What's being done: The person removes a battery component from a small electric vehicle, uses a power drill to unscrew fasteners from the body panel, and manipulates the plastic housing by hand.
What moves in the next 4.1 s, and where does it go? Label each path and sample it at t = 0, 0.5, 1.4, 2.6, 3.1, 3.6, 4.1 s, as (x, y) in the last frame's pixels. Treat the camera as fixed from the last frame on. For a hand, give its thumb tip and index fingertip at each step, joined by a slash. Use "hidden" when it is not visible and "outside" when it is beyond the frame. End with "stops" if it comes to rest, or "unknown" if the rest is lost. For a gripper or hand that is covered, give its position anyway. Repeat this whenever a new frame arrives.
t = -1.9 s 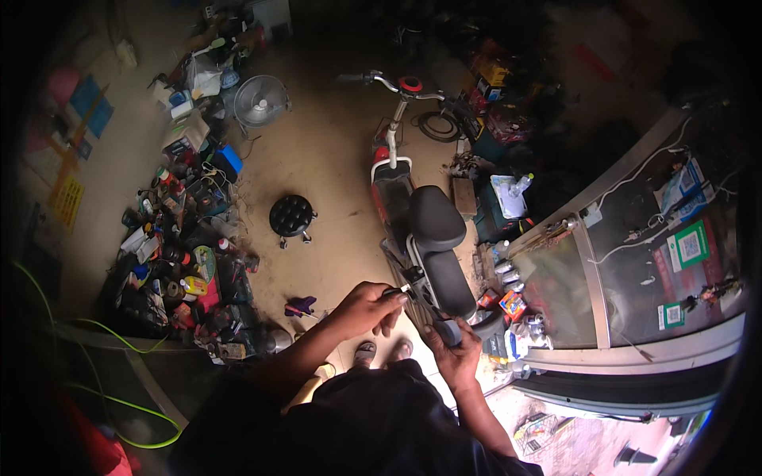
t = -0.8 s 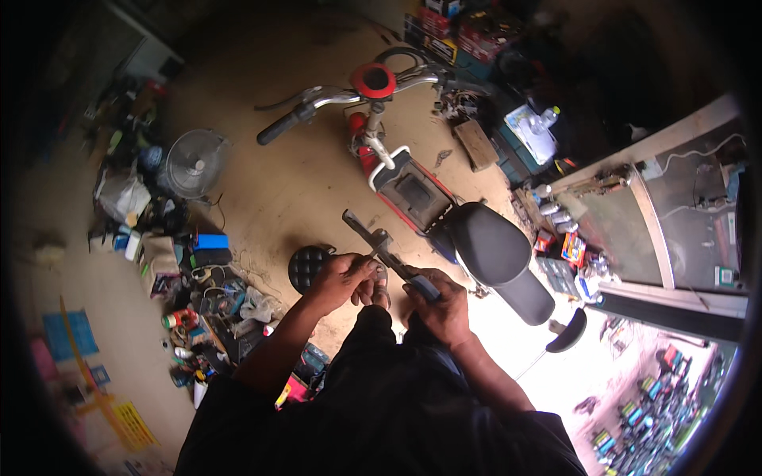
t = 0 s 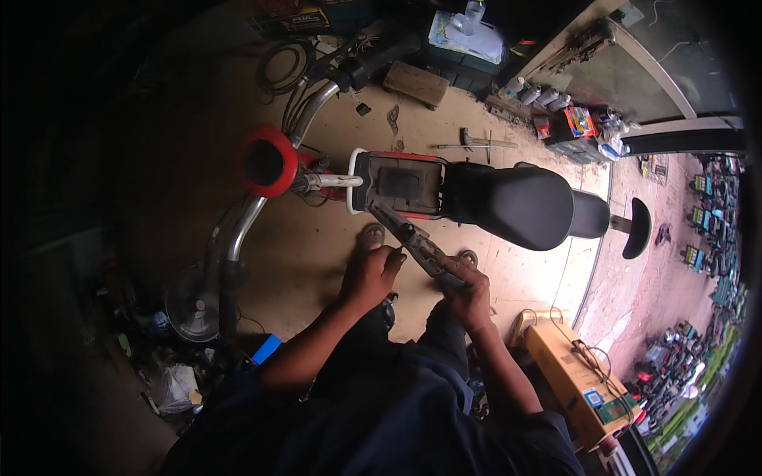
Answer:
black plastic cover panel: (417, 248) (434, 258) (452, 276) (483, 323) (445, 374) stops
left hand: (399, 256)/(396, 249) (421, 251)/(418, 270) (443, 270)/(434, 267) (439, 299)/(451, 293) (435, 285)/(442, 282) stops
right hand: (444, 279)/(441, 260) (445, 287)/(448, 275) (448, 296)/(457, 290) (476, 334)/(484, 331) (435, 377)/(436, 379) (445, 375)/(445, 378) (438, 360)/(435, 358)

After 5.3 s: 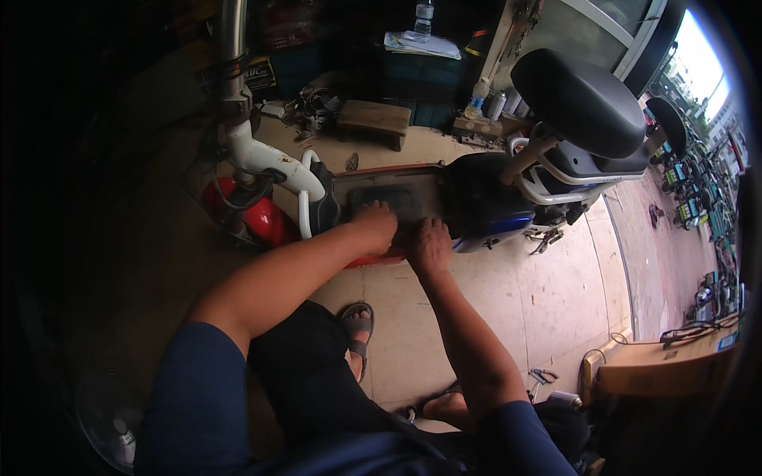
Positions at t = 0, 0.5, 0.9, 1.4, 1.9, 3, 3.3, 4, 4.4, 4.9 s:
black power cable with plug: hidden hidden hidden (438, 215) (457, 264) (464, 269) stops
left hand: (385, 250)/(383, 227) (379, 246)/(387, 209) (376, 246)/(385, 209) stops
right hand: (409, 238)/(420, 230) (415, 232)/(424, 229) (404, 233)/(419, 230) (435, 217)/(445, 223) (449, 286)/(456, 274) (464, 284)/(455, 280) (462, 289)/(455, 282) stops

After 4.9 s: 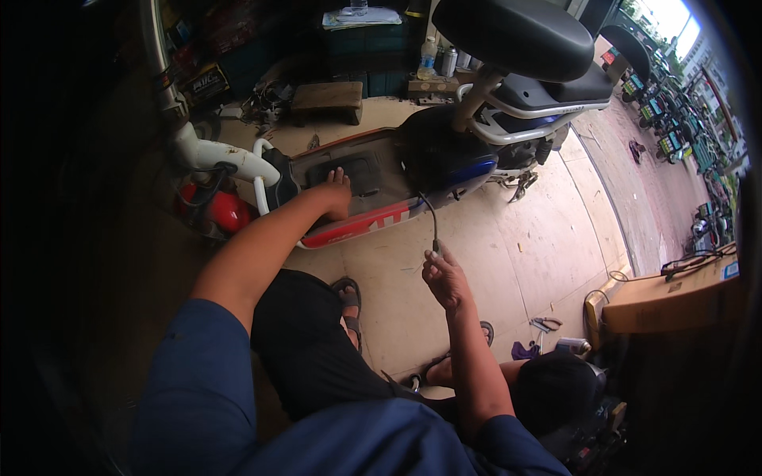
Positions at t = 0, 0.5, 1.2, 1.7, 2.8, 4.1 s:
left hand: (346, 217)/(345, 177) (431, 240)/(420, 230) (442, 237)/(438, 241) (441, 219)/(446, 224) (436, 222)/(443, 233) (435, 214)/(441, 219)
right hand: (438, 249)/(433, 243) (456, 242)/(450, 242) (532, 285)/(530, 268) (537, 296)/(538, 282) (536, 296)/(537, 281) (500, 305)/(501, 287)

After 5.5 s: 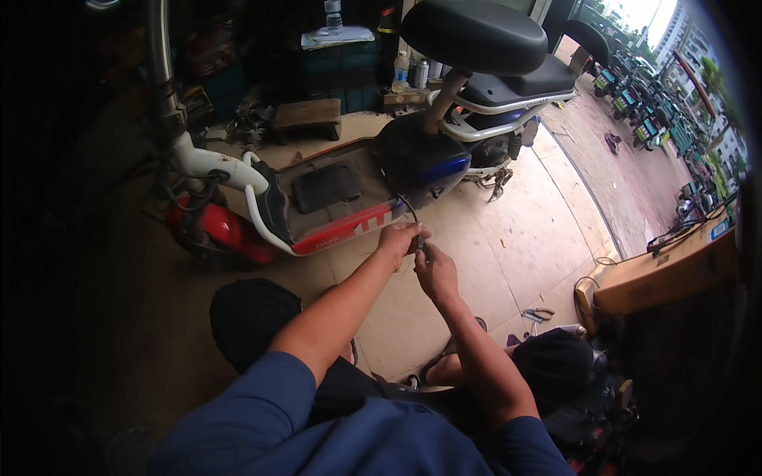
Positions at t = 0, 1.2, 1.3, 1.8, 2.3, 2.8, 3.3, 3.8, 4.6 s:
black power cable with plug: (417, 226) (403, 215) (403, 217) (403, 227) (413, 225) stops
left hand: (420, 226)/(422, 230) (410, 210)/(416, 213) (414, 214)/(420, 218) (403, 211)/(408, 219) (420, 233)/(423, 233) (421, 236)/(424, 238) (419, 237)/(423, 239) (419, 237)/(424, 239) (411, 234)/(406, 236)
right hand: (417, 254)/(423, 249) (415, 242)/(416, 232) (420, 243)/(420, 235) (417, 255)/(423, 242) (423, 258)/(430, 244) (421, 256)/(430, 247) (421, 259)/(427, 247) (421, 261)/(427, 248) (420, 267)/(430, 268)

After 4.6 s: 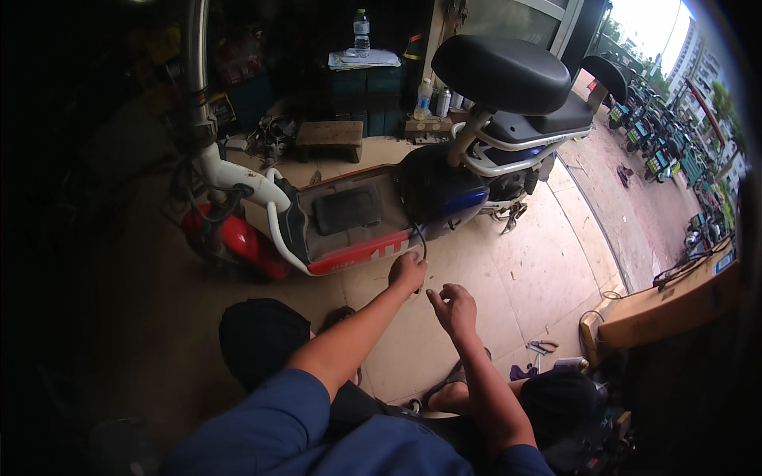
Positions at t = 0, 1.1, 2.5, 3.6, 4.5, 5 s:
dusty battery box with handle: (351, 212) (351, 212) (348, 209) (343, 232) stops
black power cable with plug: (424, 252) (433, 275) (432, 234) (403, 143) stops
left hand: (421, 260)/(415, 261) (370, 183)/(361, 170) (363, 213)/(353, 203) (376, 232)/(369, 242) (368, 224)/(348, 245) (366, 227)/(347, 246)
right hand: (428, 293)/(438, 295) (542, 286)/(555, 255) (441, 249)/(441, 246) (479, 35)/(480, 32) (479, 41)/(479, 45) (481, 39)/(480, 45)

